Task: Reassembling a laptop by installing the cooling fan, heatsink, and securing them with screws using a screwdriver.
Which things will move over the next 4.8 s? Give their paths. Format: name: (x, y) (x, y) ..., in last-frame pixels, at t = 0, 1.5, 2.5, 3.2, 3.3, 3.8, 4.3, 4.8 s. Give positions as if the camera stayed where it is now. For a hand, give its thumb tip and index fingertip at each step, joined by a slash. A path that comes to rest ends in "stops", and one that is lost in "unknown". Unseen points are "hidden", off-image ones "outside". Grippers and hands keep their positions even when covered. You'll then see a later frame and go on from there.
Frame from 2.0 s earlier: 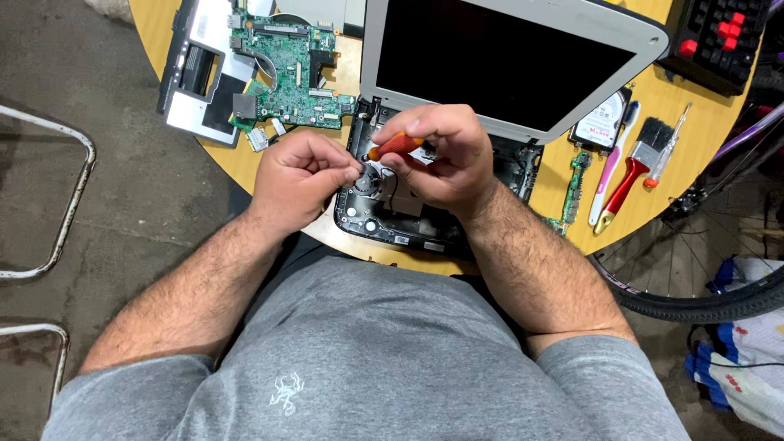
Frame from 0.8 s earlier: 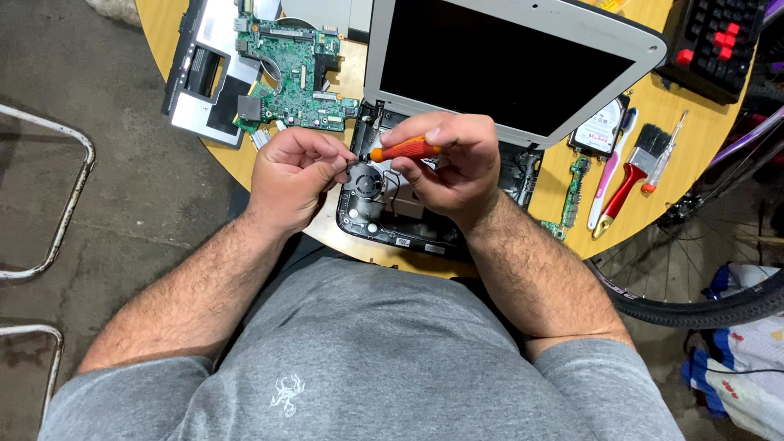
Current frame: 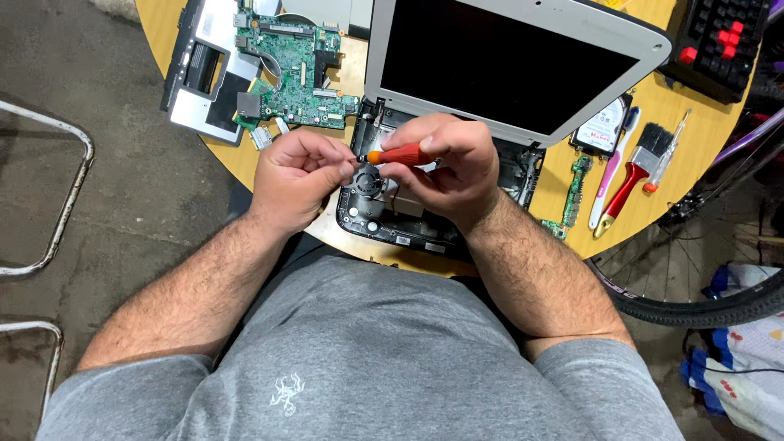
orange-handled screwdriver: (399, 154) (385, 168) (381, 167) (358, 181) stops
tiny screw: (358, 158) (374, 180) hidden hidden hidden hidden hidden hidden
left hand: (354, 165)/(339, 154) (366, 182)/(370, 177) (349, 179)/(341, 166) (334, 204)/(335, 197) stops
right hand: (378, 176)/(423, 146) (389, 177)/(374, 148) (379, 175)/(376, 152) (352, 188)/(345, 171) (352, 189)/(345, 170) (348, 187)/(344, 167) (350, 185)/(344, 167) (352, 183)/(349, 161)

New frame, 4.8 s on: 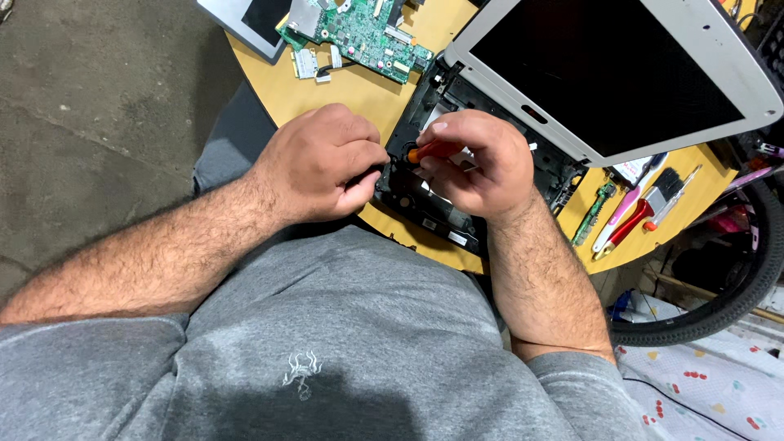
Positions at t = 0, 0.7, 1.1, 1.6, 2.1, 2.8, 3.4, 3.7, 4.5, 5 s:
orange-handled screwdriver: (430, 151) (430, 151) (430, 155) (428, 152) (429, 155) (430, 160) (435, 165) (422, 167) (446, 162) (439, 161)
left hand: (379, 170)/(381, 160) (381, 168)/(383, 165) (379, 166)/(383, 167) (378, 170)/(385, 157) (380, 170)/(384, 158) (398, 163)/(393, 150) (401, 157)/(388, 159) (398, 163)/(386, 162) (388, 184)/(355, 176) (390, 181)/(354, 173)
right hand: (417, 156)/(432, 132) (414, 156)/(429, 135) (414, 160)/(425, 144) (415, 156)/(424, 137) (414, 162)/(424, 143) (419, 170)/(430, 155) (422, 171)/(435, 154) (406, 169)/(411, 152) (445, 175)/(477, 150) (439, 171)/(462, 155)

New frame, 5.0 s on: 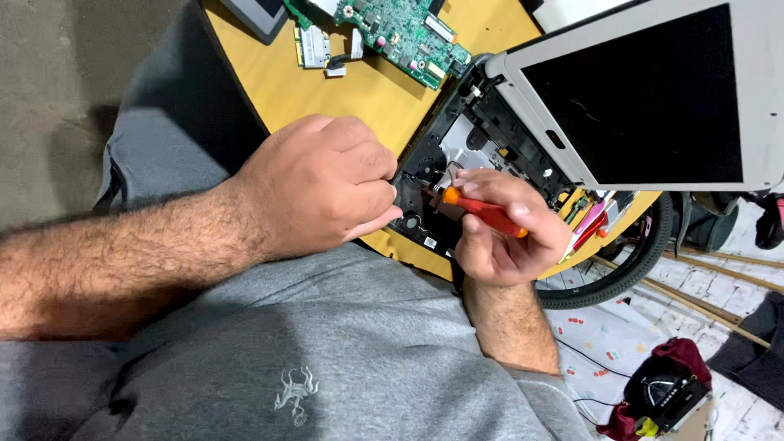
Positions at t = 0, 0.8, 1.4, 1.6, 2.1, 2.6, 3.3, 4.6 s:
orange-handled screwdriver: (480, 209) (466, 212) (467, 210) (467, 209) (466, 209) (448, 193) (482, 229) (505, 241)
left hand: (402, 208)/(363, 199) (405, 205)/(364, 199) (406, 206)/(364, 199) (405, 207)/(365, 198) (405, 208)/(367, 198) (397, 202)/(401, 177) (405, 204)/(415, 181) (455, 202)/(463, 186)
right hand: (475, 216)/(515, 213) (461, 219)/(496, 214) (463, 218)/(497, 212) (462, 218)/(498, 210) (457, 215)/(494, 206) (438, 202)/(469, 167) (471, 228)/(482, 223) (487, 242)/(505, 239)

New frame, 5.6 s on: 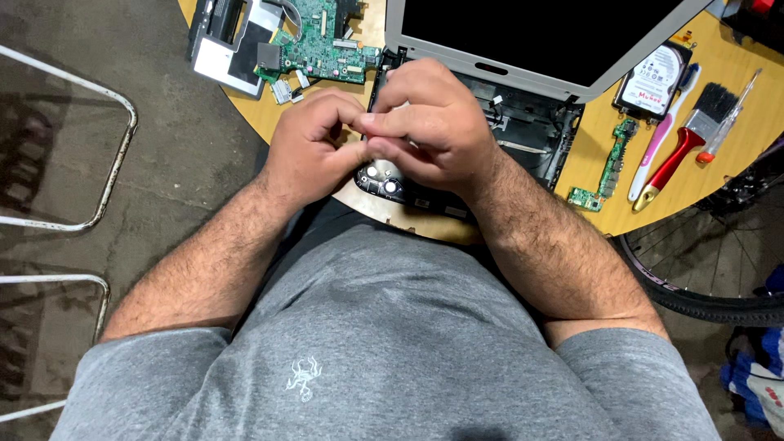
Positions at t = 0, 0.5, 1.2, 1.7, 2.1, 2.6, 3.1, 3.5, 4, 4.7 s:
left hand: (389, 147)/(367, 129) (397, 161)/(375, 133) (385, 148)/(379, 137) (382, 144)/(387, 131) (387, 141)/(387, 129) (378, 143)/(375, 134) (375, 146)/(371, 142) (350, 138)/(355, 117) (358, 167)/(359, 168) (358, 166)/(355, 168)
right hand: (371, 147)/(360, 125) (364, 152)/(371, 134) (373, 148)/(359, 138) (368, 150)/(361, 137) (365, 147)/(354, 136) (358, 143)/(343, 140) (354, 147)/(345, 135) (358, 149)/(350, 128) (353, 149)/(360, 134) (358, 146)/(368, 140)

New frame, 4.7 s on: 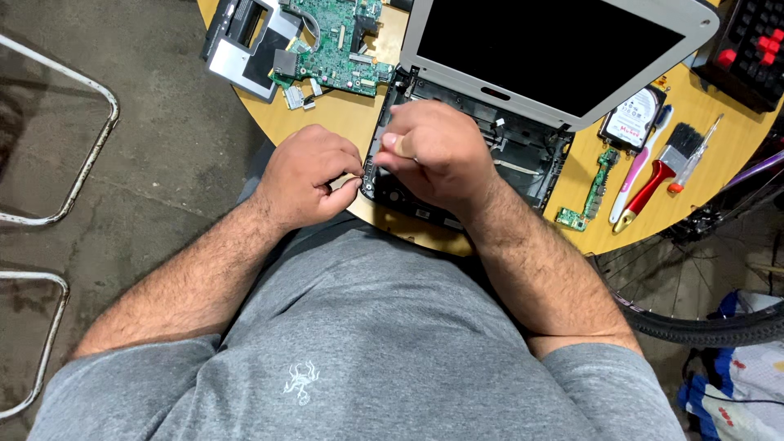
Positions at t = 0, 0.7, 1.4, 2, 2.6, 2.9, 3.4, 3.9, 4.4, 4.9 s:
right hand: (375, 154)/(384, 149) (381, 147)/(381, 132) (375, 151)/(377, 138) (373, 146)/(383, 140) (367, 147)/(380, 140) (365, 155)/(382, 146) (367, 155)/(383, 146) (360, 152)/(375, 150) (366, 148)/(384, 142) (360, 164)/(375, 153)

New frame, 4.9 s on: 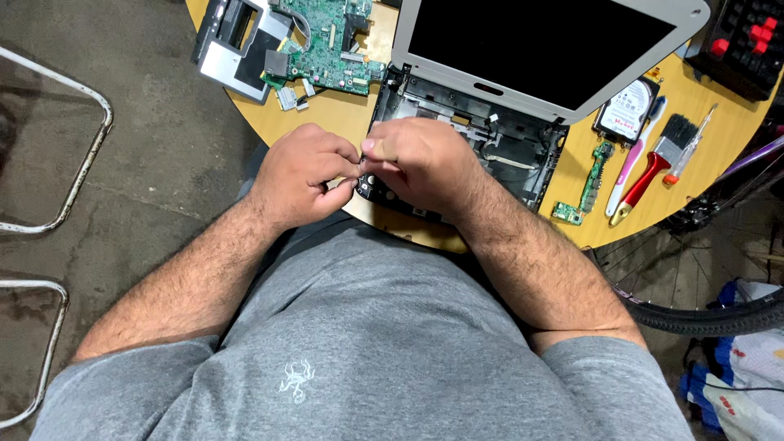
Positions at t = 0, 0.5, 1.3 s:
orange-handled screwdriver: (371, 157) (544, 134) (593, 228)
left hand: (361, 176)/(359, 178) (372, 182)/(364, 173) (383, 183)/(391, 166)
right hand: (354, 163)/(369, 151) (540, 165)/(586, 140) (580, 230)/(586, 239)

